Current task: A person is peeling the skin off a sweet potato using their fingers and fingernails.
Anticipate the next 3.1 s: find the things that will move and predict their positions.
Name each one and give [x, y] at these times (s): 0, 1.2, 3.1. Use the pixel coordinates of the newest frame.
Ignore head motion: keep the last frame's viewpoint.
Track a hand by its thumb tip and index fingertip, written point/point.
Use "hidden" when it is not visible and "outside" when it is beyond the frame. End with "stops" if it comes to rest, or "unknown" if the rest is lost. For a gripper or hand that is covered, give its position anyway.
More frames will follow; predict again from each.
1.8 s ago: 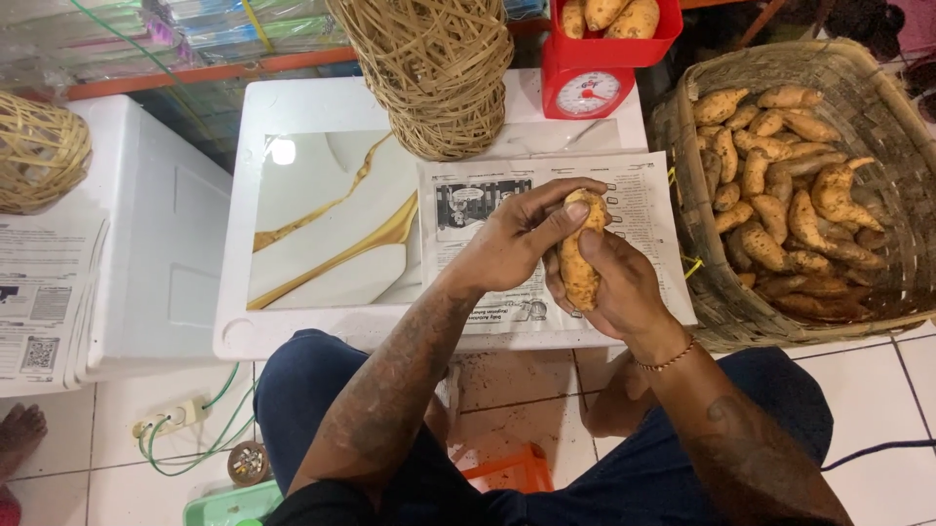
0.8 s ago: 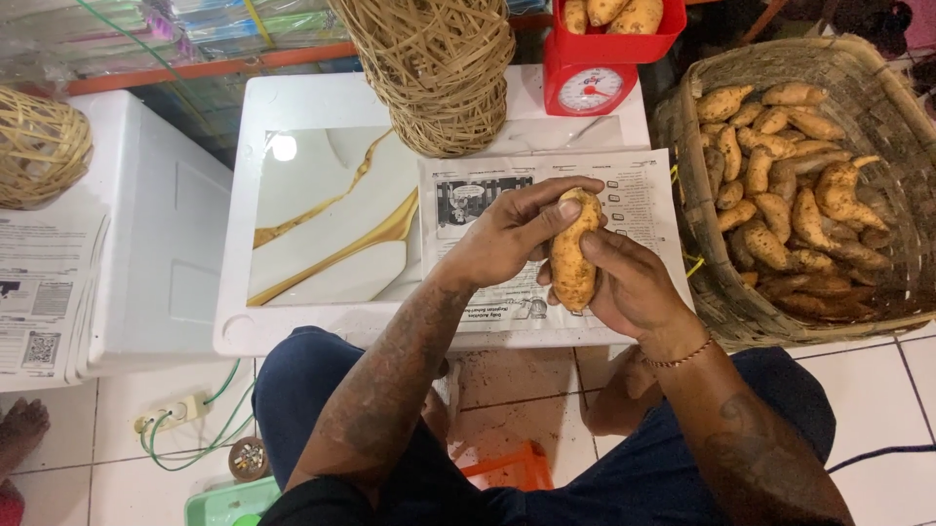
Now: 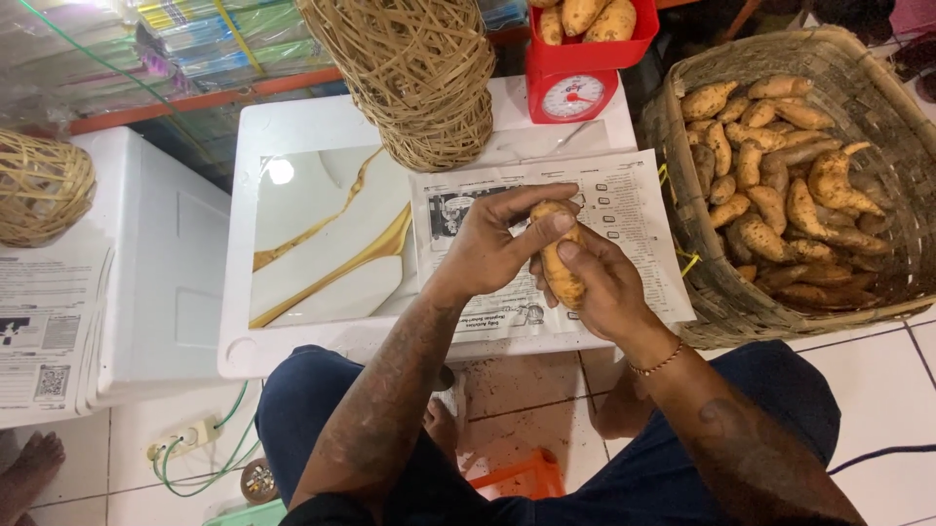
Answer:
orange sweet potato: [559, 254] [563, 258] [525, 211]
left hand: [565, 218]/[574, 186] [571, 232]/[566, 193] [534, 220]/[530, 176]
right hand: [565, 249]/[541, 248] [585, 238]/[546, 247] [380, 339]/[422, 340]

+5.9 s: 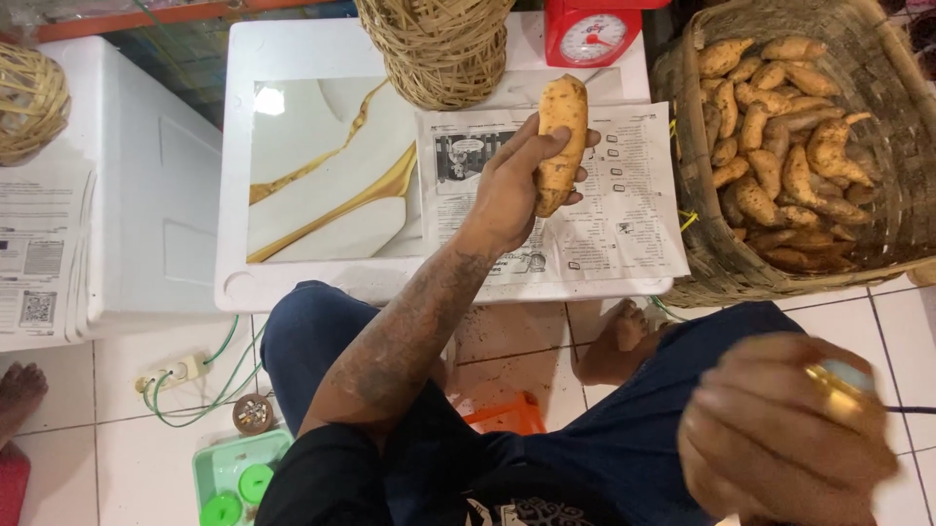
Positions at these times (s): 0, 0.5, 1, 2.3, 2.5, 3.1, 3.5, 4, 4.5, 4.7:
orange sweet potato: [560, 145] [575, 159] [585, 168] [599, 201] [597, 203] [610, 207] [605, 207] [604, 208] [609, 197] [637, 176]
left hand: [561, 138]/[578, 114] [577, 152]/[581, 128] [591, 172]/[595, 150] [612, 198]/[617, 195] [607, 186]/[614, 203] [617, 205]/[621, 204] [610, 199]/[620, 198] [580, 184]/[603, 190] [591, 181]/[618, 178] [633, 182]/[645, 162]
right hand: [808, 394]/[814, 385] [611, 201]/[607, 188] [614, 210]/[607, 191] [639, 208]/[611, 154] [628, 216]/[597, 165] [647, 207]/[602, 164] [639, 202]/[601, 163] [596, 211]/[625, 153] [621, 173]/[633, 134] [694, 128]/[658, 102]

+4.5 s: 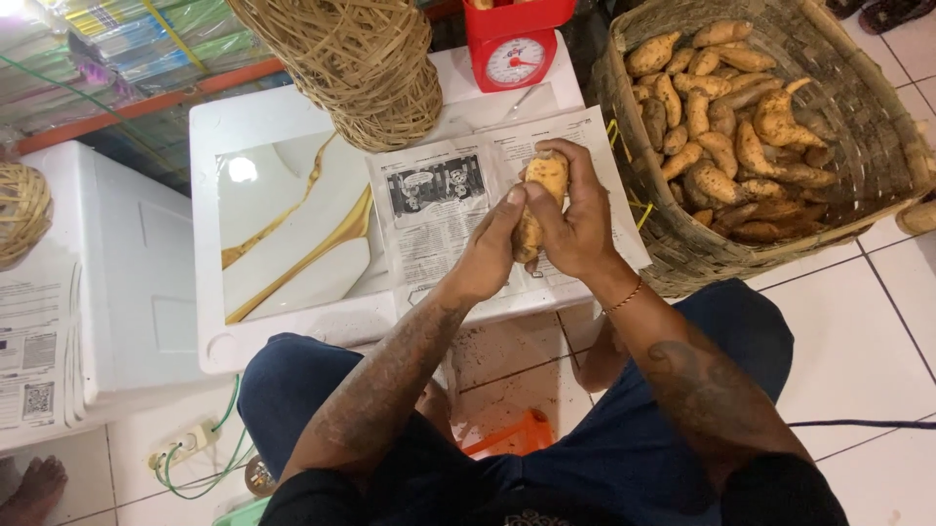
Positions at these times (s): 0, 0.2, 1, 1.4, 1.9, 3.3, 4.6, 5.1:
orange sweet potato: [538, 206] [548, 183] [543, 174] [547, 178] [557, 199] [573, 210] [560, 219] [567, 198]
left hand: [519, 194]/[550, 187] [546, 188]/[559, 169] [533, 170]/[559, 160] [552, 189]/[569, 166] [552, 203]/[574, 173] [567, 243]/[592, 175] [547, 231]/[588, 195] [558, 220]/[580, 174]
right hand: [537, 183]/[544, 145] [577, 132]/[549, 114] [558, 135]/[533, 100] [572, 120]/[541, 106] [575, 136]/[536, 106] [598, 149]/[549, 148] [607, 147]/[562, 156] [573, 133]/[573, 139]

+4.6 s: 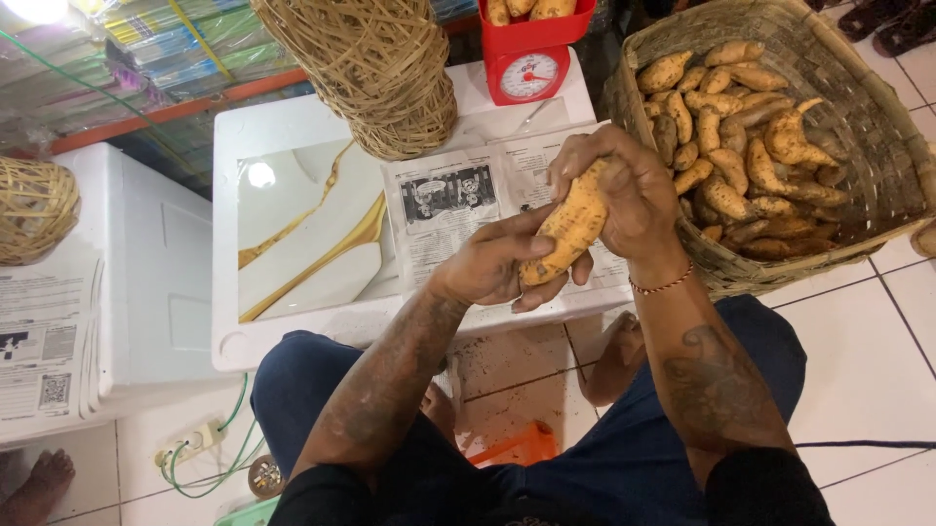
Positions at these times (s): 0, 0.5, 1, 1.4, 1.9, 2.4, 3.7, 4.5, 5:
orange sweet potato: [569, 225] [576, 205] [581, 211] [576, 216] [579, 214] [571, 216] [581, 208] stops
left hand: [556, 237]/[597, 203] [567, 226]/[590, 183] [578, 261]/[605, 185] [570, 235]/[597, 191] [559, 216]/[595, 194] [557, 209]/[598, 209] [585, 245]/[589, 199] [591, 243]/[587, 224] [570, 227]/[579, 238]
right hand: [616, 157]/[572, 165] [583, 143]/[583, 148] [589, 146]/[588, 160] [582, 150]/[585, 162] [611, 150]/[598, 162] [584, 143]/[585, 157] [601, 120]/[595, 140] [619, 119]/[616, 109] [606, 120]/[602, 107]

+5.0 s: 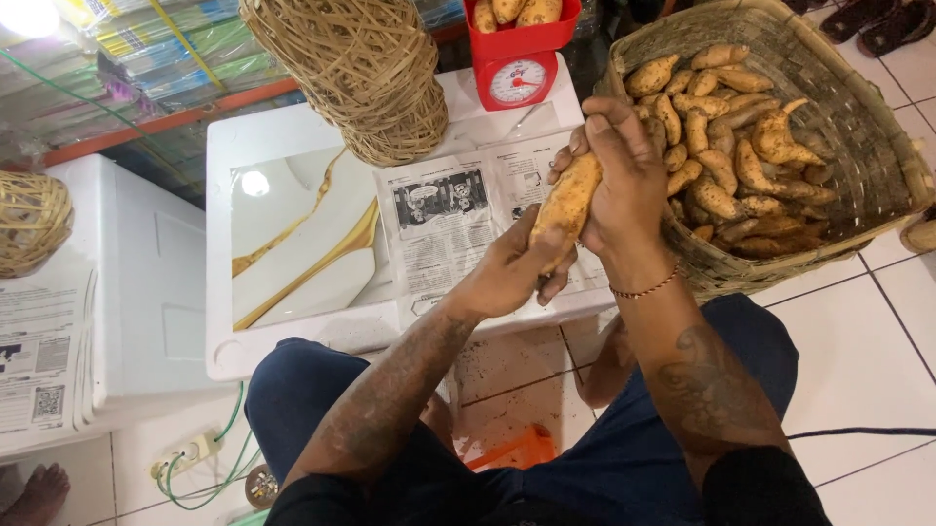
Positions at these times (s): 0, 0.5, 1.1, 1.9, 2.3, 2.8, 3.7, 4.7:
orange sweet potato: [566, 206] [522, 201] [521, 226] [544, 214] [537, 225] [536, 223] [562, 194] [608, 33]
left hand: [557, 230]/[567, 241] [504, 187]/[537, 214] [487, 181]/[551, 197] [511, 197]/[557, 205] [509, 191]/[545, 229] [501, 186]/[550, 211] [561, 233]/[544, 192] [561, 304]/[540, 257]
right hand: [590, 124]/[585, 112] [479, 257]/[506, 168] [522, 188]/[512, 180] [581, 139]/[543, 169] [567, 143]/[538, 174] [585, 135]/[548, 173] [625, 129]/[600, 150] [591, 29]/[625, 4]

